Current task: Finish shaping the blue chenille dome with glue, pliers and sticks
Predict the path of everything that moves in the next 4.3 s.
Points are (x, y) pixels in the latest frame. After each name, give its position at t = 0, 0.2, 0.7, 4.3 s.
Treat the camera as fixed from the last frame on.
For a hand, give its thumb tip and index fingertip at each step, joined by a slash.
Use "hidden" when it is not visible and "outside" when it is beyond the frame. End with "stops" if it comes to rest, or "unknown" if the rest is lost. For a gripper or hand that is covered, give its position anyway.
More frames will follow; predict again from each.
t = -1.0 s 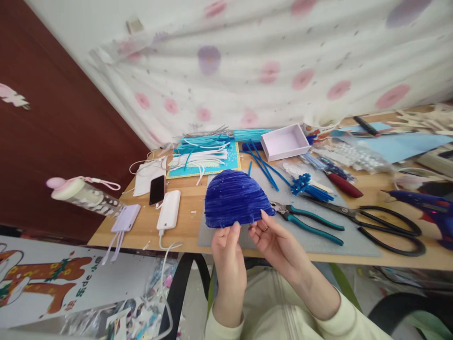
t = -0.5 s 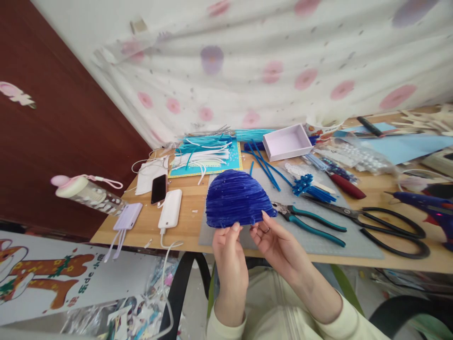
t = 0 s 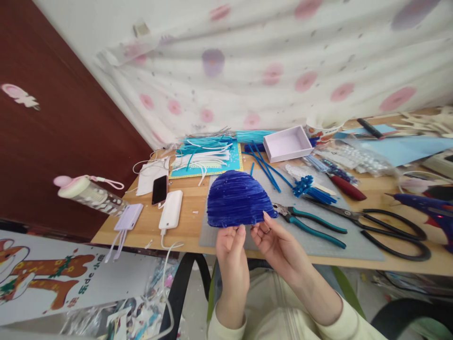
left hand: (244, 226)/(239, 219) (251, 226)/(247, 220) (248, 222)/(246, 226) (235, 239)/(231, 219)
right hand: (265, 214)/(262, 218) (264, 215)/(262, 218) (263, 216)/(263, 222) (262, 202)/(266, 201)

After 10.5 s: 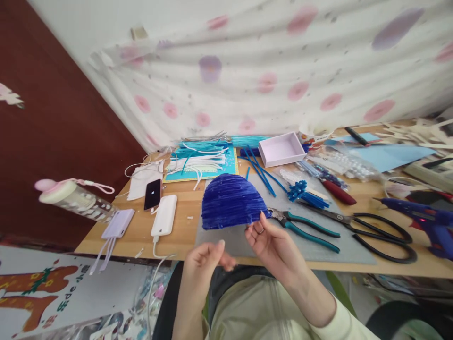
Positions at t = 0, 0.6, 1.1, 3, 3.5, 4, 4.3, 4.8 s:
blue chenille dome: (233, 202) (202, 204) (189, 198) (249, 201) stops
flat wooden stick: hidden hidden hidden hidden (330, 208) (324, 209) (350, 202) (340, 198)
left hand: (218, 235)/(221, 253) (174, 224)/(178, 213) (177, 220)/(181, 214) (232, 214)/(232, 198) (234, 214)/(235, 199) (234, 212)/(233, 202) stops
right hand: (257, 213)/(258, 217) (257, 231)/(262, 251) (336, 207)/(331, 195) unknown

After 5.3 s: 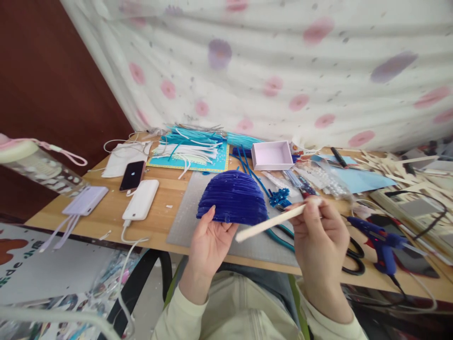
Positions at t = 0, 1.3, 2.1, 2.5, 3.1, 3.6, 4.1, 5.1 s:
flat wooden stick: (277, 220) (294, 187) stops
left hand: (214, 208)/(216, 198) (213, 208)/(216, 198) (210, 208)/(215, 197) (211, 209)/(215, 196) (220, 212)/(222, 203) (206, 208)/(208, 200) (194, 203)/(204, 199) (224, 218)/(224, 228)
right hand: (308, 201)/(304, 205) (252, 219)/(242, 219) (244, 232)/(240, 240) (251, 220)/(244, 216) (262, 208)/(261, 218) (334, 210)/(324, 226) (244, 219)/(241, 203) (253, 205)/(253, 213)

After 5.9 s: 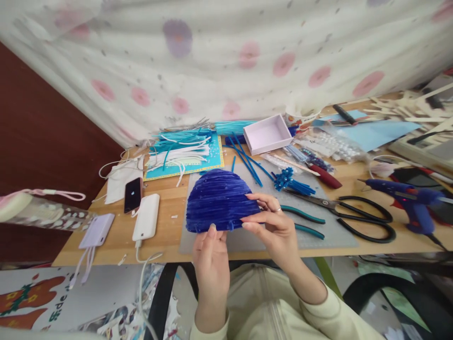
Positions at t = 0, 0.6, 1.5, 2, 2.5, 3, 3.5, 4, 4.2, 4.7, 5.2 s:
blue chenille dome: (220, 201) (222, 201) (222, 203) (223, 204) (223, 203) (220, 202) (222, 202) (221, 203) (217, 202) (207, 201) (204, 203)
left hand: (214, 225)/(217, 225) (207, 227)/(209, 235) (209, 229)/(211, 236) (209, 231)/(207, 240) (207, 232)/(204, 234) (209, 231)/(209, 236) (209, 231)/(208, 235) (208, 230)/(207, 239) (199, 228)/(199, 237) (181, 226)/(183, 223) (176, 228)/(177, 226)
right hand: (243, 220)/(240, 221) (279, 202)/(277, 222) (247, 219)/(252, 223) (272, 200)/(277, 205) unknown

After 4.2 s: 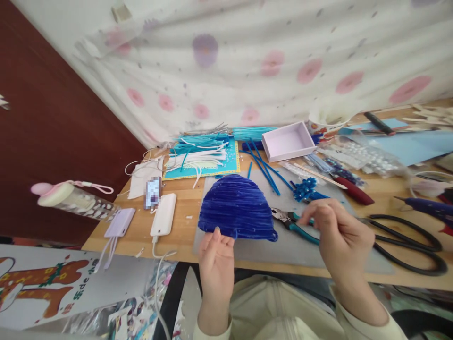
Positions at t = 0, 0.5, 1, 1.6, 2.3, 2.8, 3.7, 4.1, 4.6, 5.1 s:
blue chenille dome: (236, 208) (225, 206) (221, 207) (225, 210) (250, 209) (251, 210) (241, 215) (238, 215) (208, 214) (215, 207)
left hand: (218, 231)/(216, 241) (199, 227)/(201, 225) (194, 229)/(195, 227) (195, 233)/(193, 230) (215, 219)/(216, 207) (216, 218)/(216, 209) (235, 242)/(238, 239) (230, 245)/(232, 243) (187, 238)/(190, 232) (201, 228)/(205, 228)
right hand: (314, 206)/(305, 221) (244, 231)/(245, 231) (240, 233)/(238, 224) (293, 194)/(287, 192) (270, 220)/(284, 188) (272, 221)/(282, 190) (269, 232)/(268, 196) (255, 259)/(242, 245) (264, 284)/(248, 272) (327, 192)/(326, 193)

